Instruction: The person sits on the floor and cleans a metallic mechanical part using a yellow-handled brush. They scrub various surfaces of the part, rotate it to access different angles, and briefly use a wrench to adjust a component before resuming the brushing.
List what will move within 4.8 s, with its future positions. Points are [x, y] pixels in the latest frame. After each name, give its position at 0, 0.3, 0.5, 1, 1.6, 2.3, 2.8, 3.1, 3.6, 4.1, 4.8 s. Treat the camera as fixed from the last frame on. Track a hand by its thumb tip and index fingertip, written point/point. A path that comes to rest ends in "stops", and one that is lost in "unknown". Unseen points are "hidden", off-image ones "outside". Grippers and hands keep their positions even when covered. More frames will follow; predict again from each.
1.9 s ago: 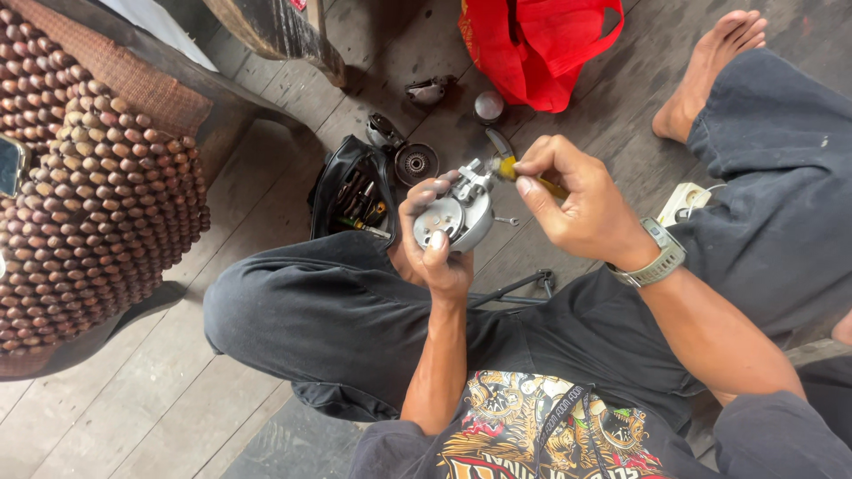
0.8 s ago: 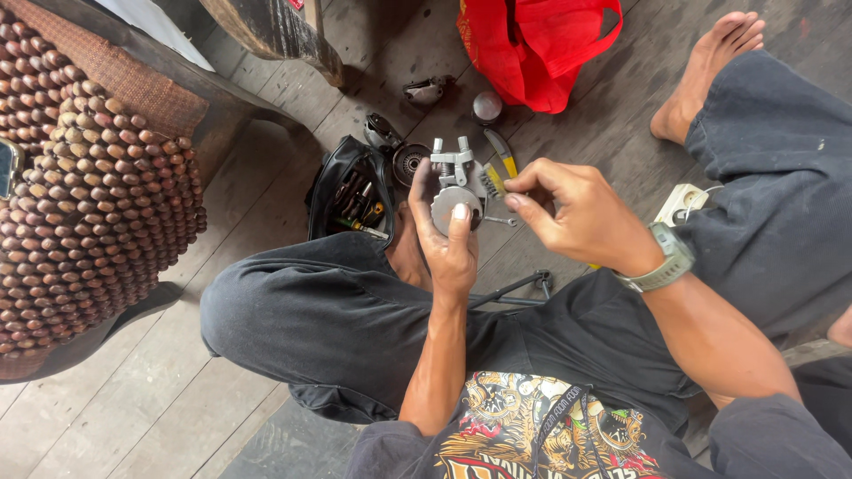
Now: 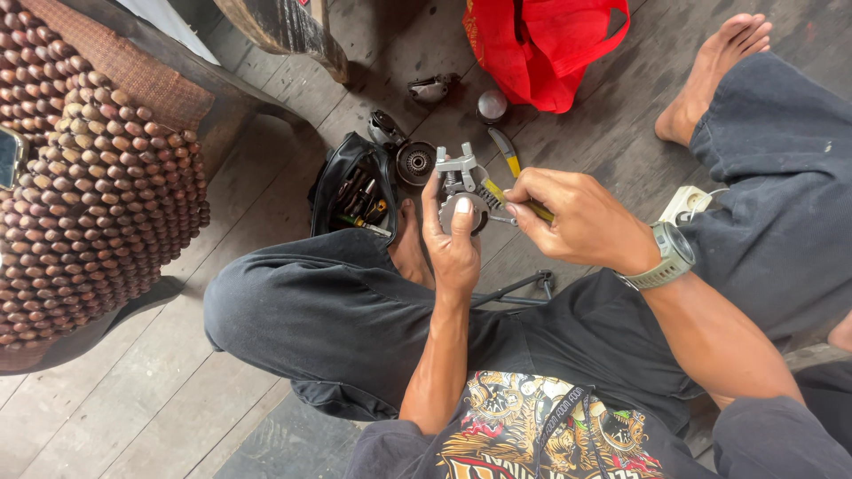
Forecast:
yellow-handled brush: [535, 209] [534, 207] [533, 209] [531, 208] [527, 211] [525, 213] [514, 210] [513, 207] [514, 206] [514, 207] [556, 176]
right hand: [515, 201]/[519, 207] [513, 199]/[514, 207] [512, 201]/[516, 206] [510, 200]/[512, 206] [508, 194]/[507, 195] [506, 207]/[513, 206] [503, 203]/[512, 214] [507, 203]/[515, 215] [506, 199]/[514, 211] [503, 202]/[511, 213] [540, 178]/[544, 178]

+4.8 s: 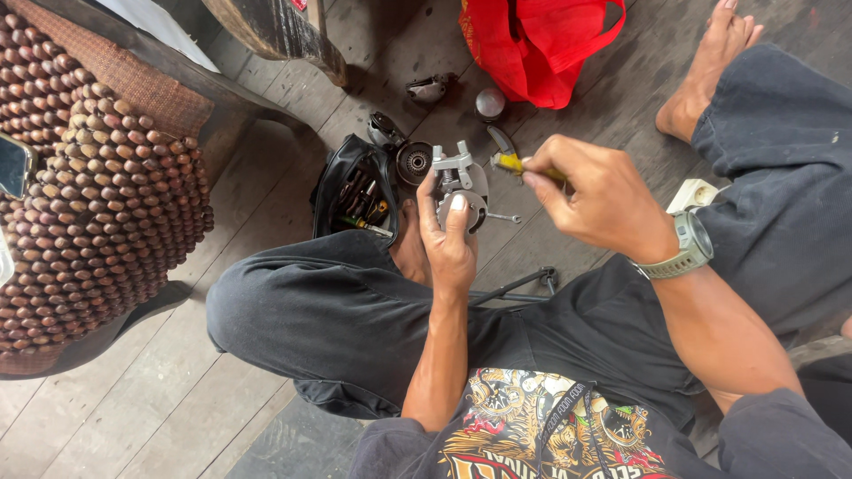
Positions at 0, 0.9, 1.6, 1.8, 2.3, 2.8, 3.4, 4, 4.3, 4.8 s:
silver metal mechanism with round plate: [458, 194] [468, 201] [443, 185] [457, 165] [485, 166] [481, 160] stops
silver metal mechanism with round plate: [430, 88] [430, 88] [430, 88] [430, 88] [430, 88] [430, 88] [430, 88] [430, 88] [458, 78] [503, 47]
yellow-handled brush: [550, 173] [578, 151] [608, 133] [623, 123] [689, 83] [649, 54] [552, 145] [544, 141] [546, 177] [546, 177]
small silver wrench: [501, 217] [501, 217] [501, 217] [501, 217] [501, 217] [501, 217] [501, 217] [501, 217] [501, 217] [567, 151]
left hand: [457, 200]/[437, 169] [474, 206]/[457, 176] [438, 194]/[413, 164] [455, 172]/[437, 151] [484, 179]/[475, 163] [476, 180]/[468, 167] [464, 153]/[452, 142] [435, 110]/[427, 78] [465, 92]/[444, 70] [519, 57]/[491, 40]
right hand: [534, 175]/[538, 174] [533, 161]/[537, 165] [560, 135]/[563, 133] [574, 123]/[579, 120] [597, 128]/[601, 125] [582, 112]/[584, 106] [552, 166]/[553, 157] [541, 170]/[543, 164] [544, 173]/[548, 165] [579, 165]/[584, 160]

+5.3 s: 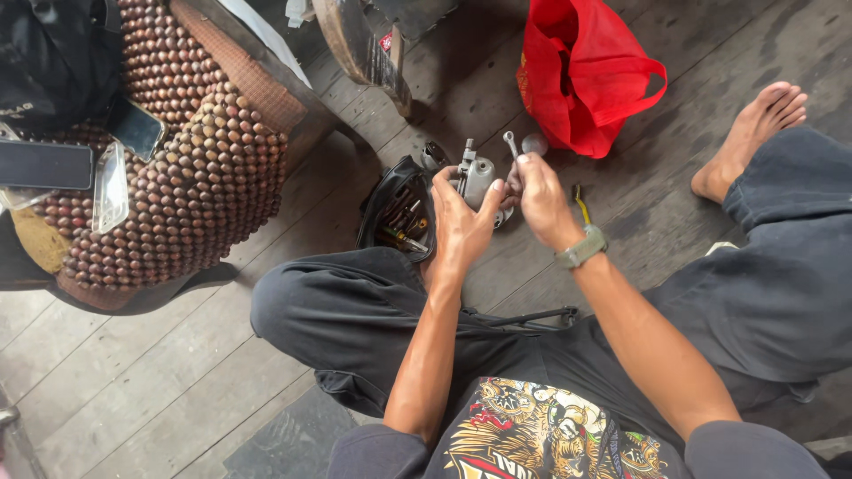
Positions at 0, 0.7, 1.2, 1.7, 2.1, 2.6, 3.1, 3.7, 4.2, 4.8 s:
silver metal mechanism with round plate: [475, 177] [455, 210] [447, 206] [460, 207] [454, 211] [457, 210] [472, 177] [459, 196] [449, 198] [461, 205]
small silver wrench: [515, 154] [494, 184] [491, 179] [503, 180] [497, 184] [501, 183] [525, 154] [507, 163] [496, 168] [510, 176]
smartphone with glossy screen and light frame: [133, 126] [133, 126] [133, 126] [114, 127] [121, 137] [118, 143] [118, 143] [118, 143] [119, 148] [138, 77]
left hand: [500, 184]/[456, 170] [280, 148]/[256, 142] [128, 112]/[33, 142] [64, 129]/[46, 169] [118, 119]/[34, 133] [38, 61]/outside [502, 222]/[454, 157] [74, 76]/[22, 115] [114, 113]/[72, 149] [147, 50]/[67, 68]
right hand: [523, 159]/[510, 181] [461, 201]/[484, 202] [459, 201]/[486, 200] [470, 201]/[498, 200] [462, 205]/[489, 203] [467, 207]/[494, 204] [484, 179]/[515, 178] [471, 193]/[502, 187] [460, 195]/[491, 190] [473, 202]/[503, 199]

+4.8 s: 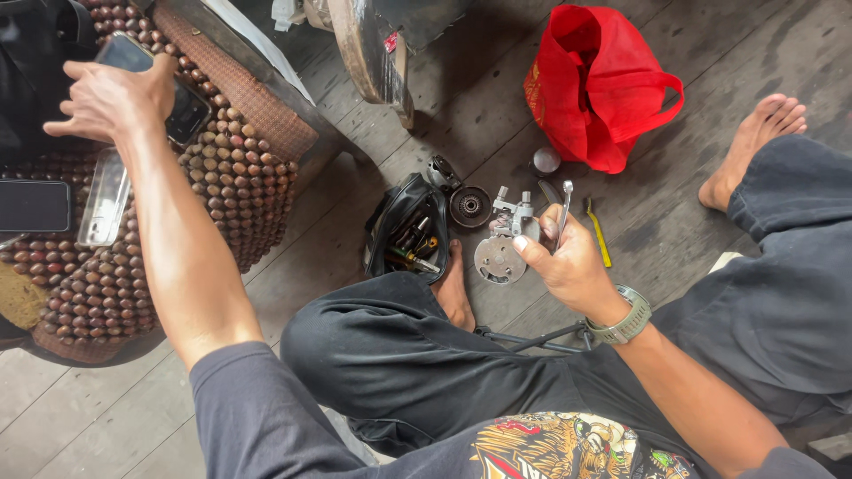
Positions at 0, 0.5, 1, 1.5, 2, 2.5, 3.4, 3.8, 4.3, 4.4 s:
silver metal mechanism with round plate: [506, 243] [526, 241] [555, 227] [548, 221] [558, 165] [535, 138] [542, 121] [527, 148] [520, 190] [520, 188]
small silver wrench: [563, 214] [583, 209] [603, 208] [593, 206] [604, 154] [571, 113] [592, 84] [565, 123] [573, 145] [575, 144]
left hand: [165, 58]/[81, 79] [340, 114]/[288, 118] [590, 283]/[540, 226] [588, 274]/[538, 195] [598, 218]/[541, 144] [590, 159]/[526, 109] [574, 141]/[537, 104] [555, 167]/[516, 122] [192, 77]/[143, 121] [194, 83]/[145, 119]
right hand: [519, 240]/[553, 237] [537, 236]/[573, 230] [558, 228]/[590, 231] [550, 224]/[582, 227] [555, 178]/[590, 176] [537, 148]/[570, 140] [572, 81]/[564, 92] [522, 152]/[553, 148] [524, 179]/[563, 167] [525, 179]/[565, 167]

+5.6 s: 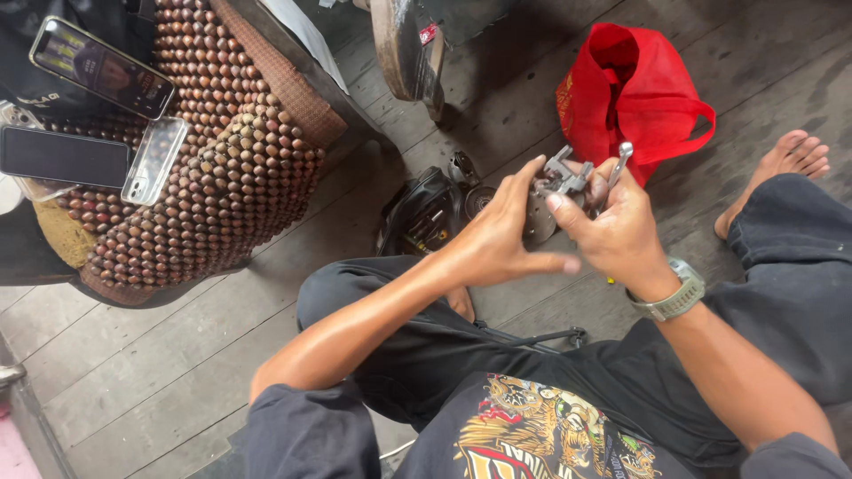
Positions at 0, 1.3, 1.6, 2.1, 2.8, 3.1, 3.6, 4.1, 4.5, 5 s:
silver metal mechanism with round plate: [552, 196] [565, 243] [568, 243] [570, 252] [568, 262] [567, 266] [570, 268] [571, 270] [559, 251] [569, 260]
small silver wrench: [616, 173] [648, 255] [626, 254] [609, 261] [650, 252] [705, 233] [674, 250] [649, 256] [639, 266] [643, 243]
left hand: [577, 271]/[541, 152] [579, 272]/[567, 226] [569, 266]/[572, 225] [565, 270]/[580, 234] [582, 286]/[569, 240] [581, 292]/[563, 242] [577, 292]/[568, 251] [571, 296]/[571, 254] [573, 281]/[556, 233] [586, 293]/[572, 244]
right hand: [548, 193]/[592, 193] [642, 248]/[636, 245] [629, 253]/[624, 251] [611, 266]/[597, 247] [652, 258]/[634, 242] [702, 232]/[718, 227] [675, 247]/[674, 243] [646, 256]/[646, 251] [641, 273]/[641, 266] [657, 255]/[655, 247]

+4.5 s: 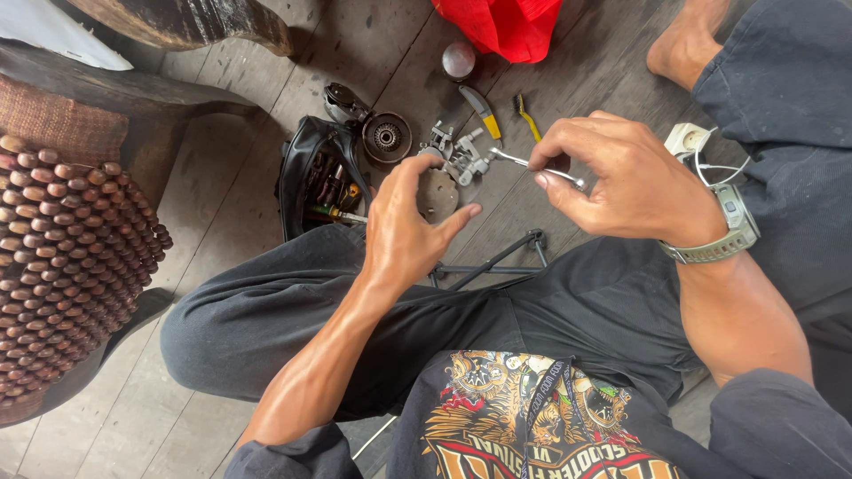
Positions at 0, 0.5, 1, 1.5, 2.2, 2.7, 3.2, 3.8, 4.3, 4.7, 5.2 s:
silver metal mechanism with round plate: [447, 181] [456, 191] [454, 189] [457, 193] [458, 191] [446, 182] [450, 185] [452, 190] [459, 192] [459, 193] [441, 178]
small silver wrench: [538, 168] [543, 132] [576, 130] [550, 151] [538, 174] [535, 183] [561, 124] [574, 142] [557, 156] [543, 166] [514, 107]
left hand: [476, 210]/[437, 160] [487, 225]/[453, 170] [477, 221]/[448, 171] [482, 227]/[454, 174] [481, 226]/[454, 173] [471, 213]/[442, 162] [469, 217]/[442, 165] [475, 219]/[450, 168] [475, 221]/[459, 165] [475, 222]/[457, 162] [470, 217]/[419, 153]
right hand: [543, 176]/[540, 167] [562, 140]/[558, 131] [569, 121]/[578, 121] [539, 152]/[553, 142] [521, 179]/[531, 174] [534, 201]/[518, 188] [572, 148]/[569, 131] [562, 147]/[546, 143] [548, 160]/[534, 158] [534, 174]/[526, 163] [515, 120]/[525, 121]

